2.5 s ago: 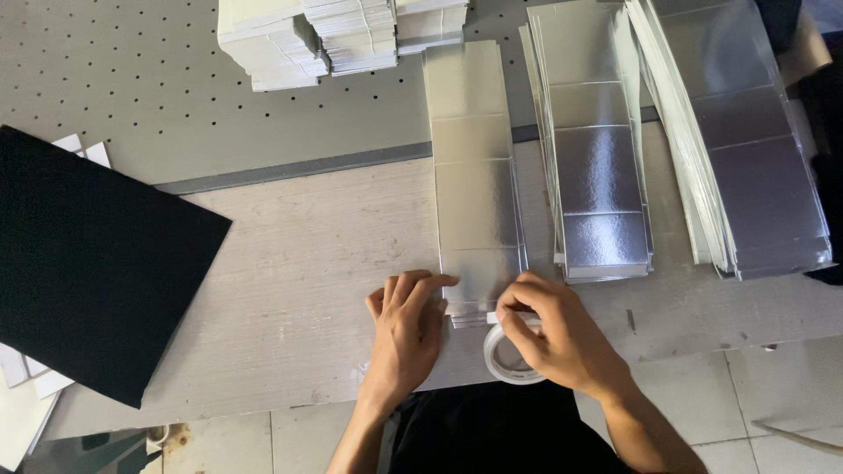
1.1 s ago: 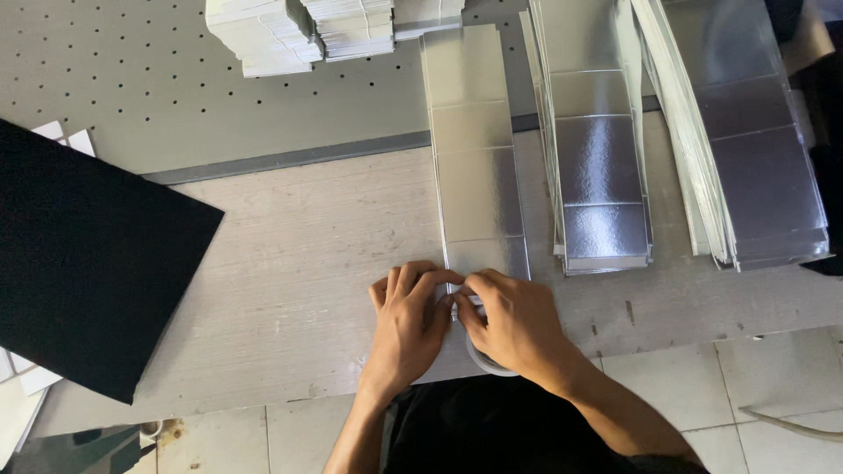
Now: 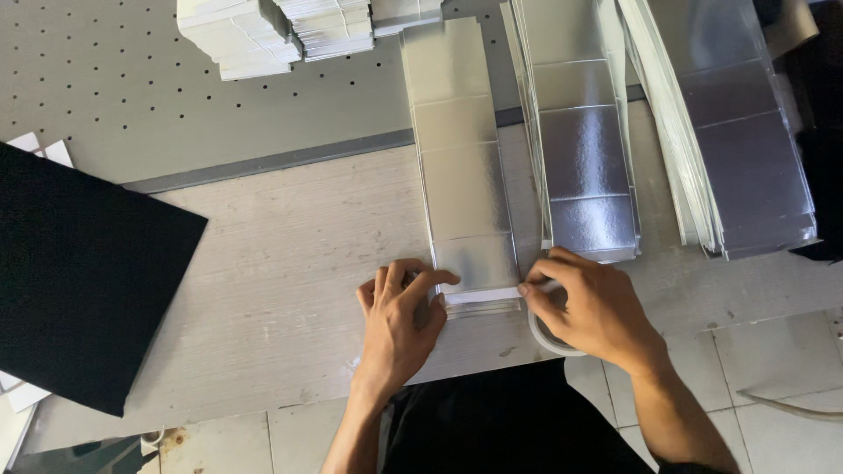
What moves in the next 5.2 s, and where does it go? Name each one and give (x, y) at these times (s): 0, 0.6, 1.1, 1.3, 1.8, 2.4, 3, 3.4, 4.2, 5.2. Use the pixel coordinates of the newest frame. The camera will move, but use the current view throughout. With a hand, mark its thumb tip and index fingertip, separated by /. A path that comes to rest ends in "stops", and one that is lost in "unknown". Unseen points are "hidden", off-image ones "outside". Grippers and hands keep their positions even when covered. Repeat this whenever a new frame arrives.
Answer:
white tape roll: (556, 327) (549, 329) (540, 333) (542, 335) (552, 345) (557, 345) (582, 349) (603, 351) (607, 331) (637, 355)
silver foil card sheet: (460, 163) (460, 163) (460, 163) (460, 163) (460, 163) (460, 163) (465, 160) (560, 125) stops
left hand: (441, 304)/(455, 286) (445, 306)/(455, 286) (450, 296)/(452, 283) (438, 297)/(450, 284) (503, 290)/(499, 232) (510, 284)/(498, 232) (525, 307)/(520, 249) (618, 264)/(627, 218) (448, 285)/(424, 242) (393, 364)/(422, 297)
right hand: (523, 293)/(534, 293) (506, 290)/(533, 293) (501, 293)/(517, 296) (506, 294)/(516, 299) (522, 287)/(522, 293) (526, 298)/(538, 308) (579, 293)/(576, 314) (631, 300)/(610, 320) (635, 292)/(622, 297) (698, 314)/(668, 300)

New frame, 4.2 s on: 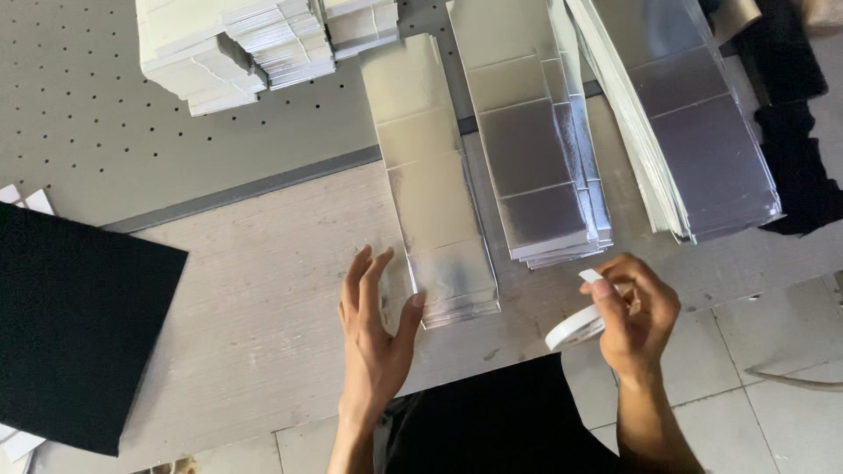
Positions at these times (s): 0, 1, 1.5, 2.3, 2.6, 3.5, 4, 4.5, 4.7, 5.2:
white tape roll: (580, 327) (624, 346) (627, 352) (626, 364) (634, 361) (622, 285) (648, 268) (637, 305) (647, 317) (640, 364)
silver foil card sheet: (516, 124) (516, 124) (516, 124) (516, 124) (516, 124) (516, 124) (527, 116) (534, 121) (547, 123) (550, 125)
stack of taped silver foil cards: (528, 128) (528, 128) (528, 128) (528, 128) (528, 128) (528, 128) (537, 117) (542, 123) (553, 125) (552, 129)
thick stack of silver foil cards: (672, 108) (672, 108) (672, 108) (672, 108) (672, 108) (677, 101) (695, 100) stops
left hand: (418, 297)/(392, 256) (378, 379)/(397, 310) (373, 375)/(400, 312) (368, 375)/(402, 308) (435, 393)/(406, 305) (576, 279)/(545, 219) (583, 277)/(552, 222) (583, 269)/(542, 212) (604, 276)/(560, 224) (430, 280)/(388, 241)
right hand: (601, 285)/(592, 291) (678, 299)/(649, 288) (676, 305)/(655, 290) (676, 318)/(659, 305) (677, 314)/(650, 309) (599, 218)/(614, 216) (644, 198)/(648, 155) (624, 236)/(624, 239) (640, 246)/(621, 228) (639, 306)/(627, 303)

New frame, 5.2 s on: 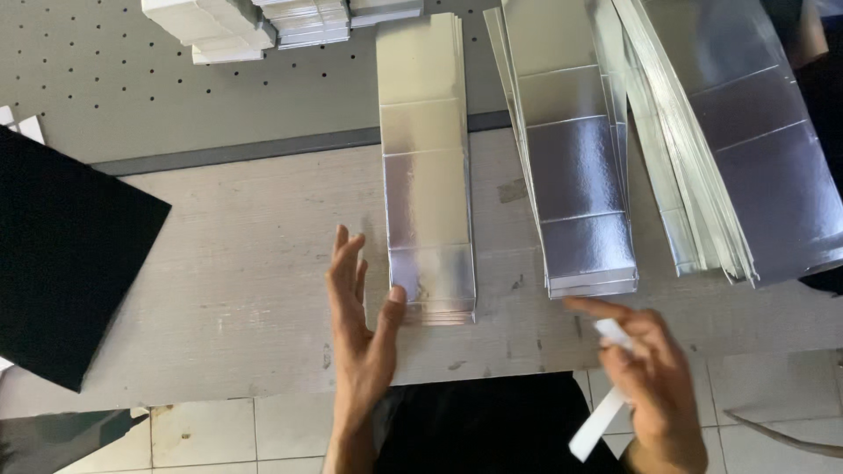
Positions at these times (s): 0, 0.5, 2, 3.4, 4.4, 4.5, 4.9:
white tape roll: (601, 415) (519, 397) hidden (532, 336) (529, 339) stops
silver foil card sheet: (425, 169) (442, 161) (436, 157) stops
stack of silver foil cards: (427, 171) (444, 164) stops
left hand: (396, 290)/(363, 238) (430, 288)/(408, 251) (398, 307)/(422, 289) (415, 303)/(427, 289) (425, 292)/(428, 286) (417, 296)/(428, 288) (475, 288)/(480, 230)
right hand: (614, 354)/(603, 348) (505, 343)/(492, 307) (436, 295)/(441, 304) (492, 294)/(508, 300) (488, 291)/(508, 295) (490, 292)/(508, 294) (506, 288)/(502, 290)

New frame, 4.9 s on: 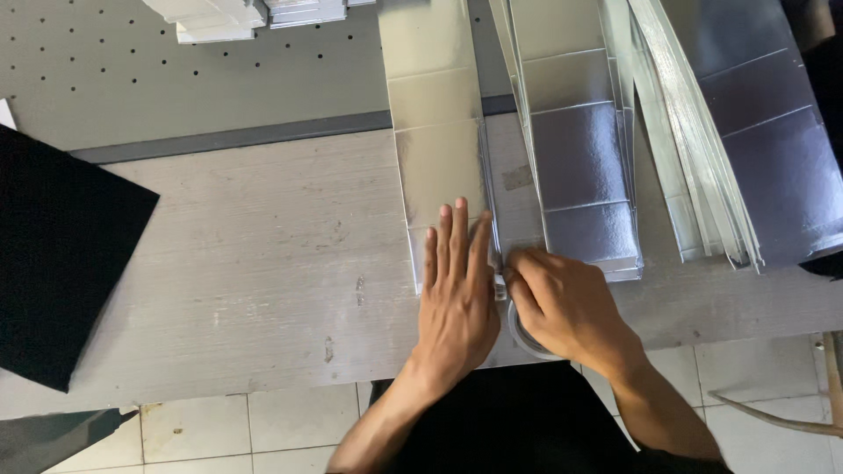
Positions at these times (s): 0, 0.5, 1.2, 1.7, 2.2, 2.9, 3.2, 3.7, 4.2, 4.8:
white tape roll: (533, 329) (524, 359) (604, 353) (652, 344) (634, 366) (485, 341) (471, 346) (470, 346) (499, 338) (536, 328)
silver foil card sheet: (439, 144) (439, 144) (439, 144) (443, 124) (568, 123) (563, 132) stops
left hand: (483, 277)/(489, 217) (490, 269)/(483, 216) (485, 267)/(492, 221) (485, 271)/(502, 238) (630, 292)/(658, 258) (410, 299)/(428, 276) (402, 300)/(426, 278) (407, 300)/(426, 279) (415, 299)/(431, 271) (414, 294)/(432, 273)
right hand: (514, 276)/(508, 279) (486, 329)/(517, 352) (607, 302)/(607, 324) (706, 297)/(681, 323) (670, 360)/(649, 328) (451, 299)/(460, 310) (428, 289)/(437, 294) (429, 286)/(439, 293) (432, 296)/(447, 268) (496, 287)/(517, 291)

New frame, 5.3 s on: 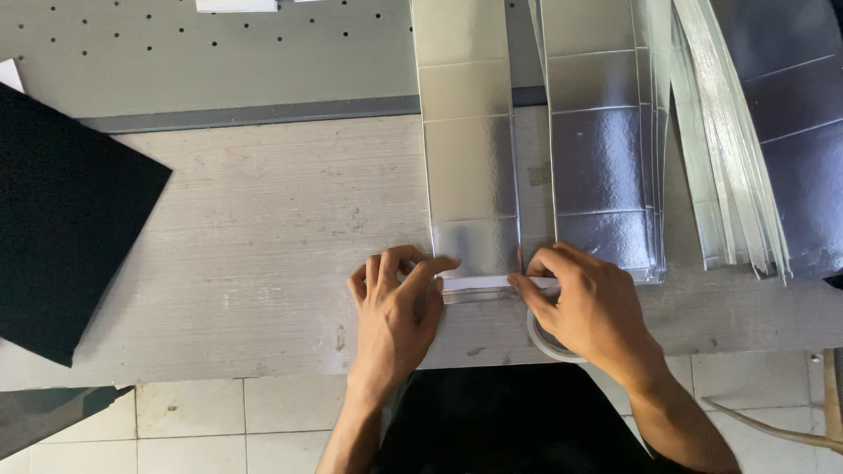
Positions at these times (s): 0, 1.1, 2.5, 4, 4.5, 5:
white tape roll: (555, 332) (553, 333) (687, 409) (528, 323) (488, 336) (498, 332)
silver foil card sheet: (468, 138) (468, 138) (608, 131) stops
left hand: (438, 288)/(455, 266) (499, 276)/(517, 228) (626, 290)/(664, 258) (437, 296)/(440, 243) (467, 314)/(450, 314) (416, 295)/(442, 275)
right hand: (516, 286)/(536, 286) (530, 275)/(531, 280) outside/(730, 363) (505, 315)/(512, 317) (471, 297)/(474, 310) (458, 285)/(470, 298)

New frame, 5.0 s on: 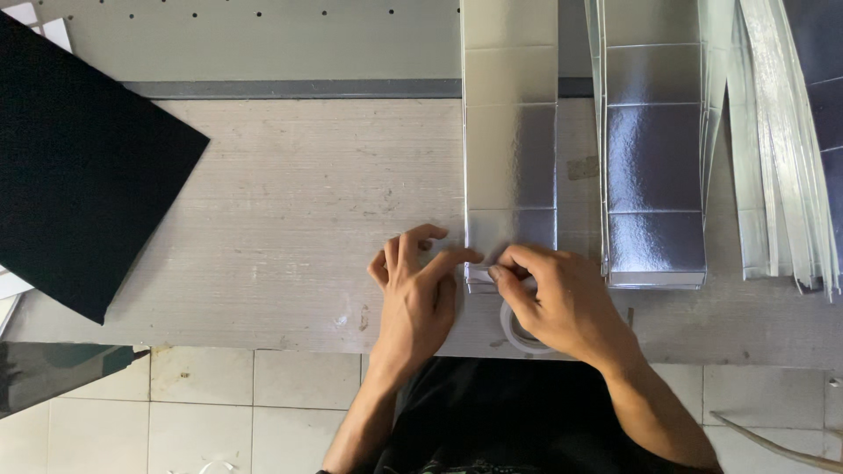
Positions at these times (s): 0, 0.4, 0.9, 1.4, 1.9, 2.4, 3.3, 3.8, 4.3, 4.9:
white tape roll: (529, 324) (529, 325) (567, 321) (606, 318) (601, 323) (596, 327) (599, 326) (658, 329) (720, 333) (718, 331)
silver foil card sheet: (510, 126) (510, 126) (510, 126) (510, 126) (510, 126) (510, 126) (510, 126) (510, 126) (534, 107) (663, 122)
left hand: (447, 281)/(476, 263) (458, 282)/(476, 262) (474, 275)/(479, 263) (474, 272)/(487, 263) (477, 277)/(483, 262) (533, 275)/(497, 236) (555, 264)/(561, 209) (540, 267)/(558, 209) (569, 252)/(592, 214) (673, 278)/(693, 220)
right hand: (492, 273)/(502, 288) (491, 273)/(501, 284) (486, 280)/(506, 279) (556, 275)/(583, 292) (550, 272)/(588, 287) (548, 274)/(585, 284) (583, 266)/(584, 287) (689, 318)/(675, 324) (780, 295)/(752, 311) (795, 307)/(749, 296)

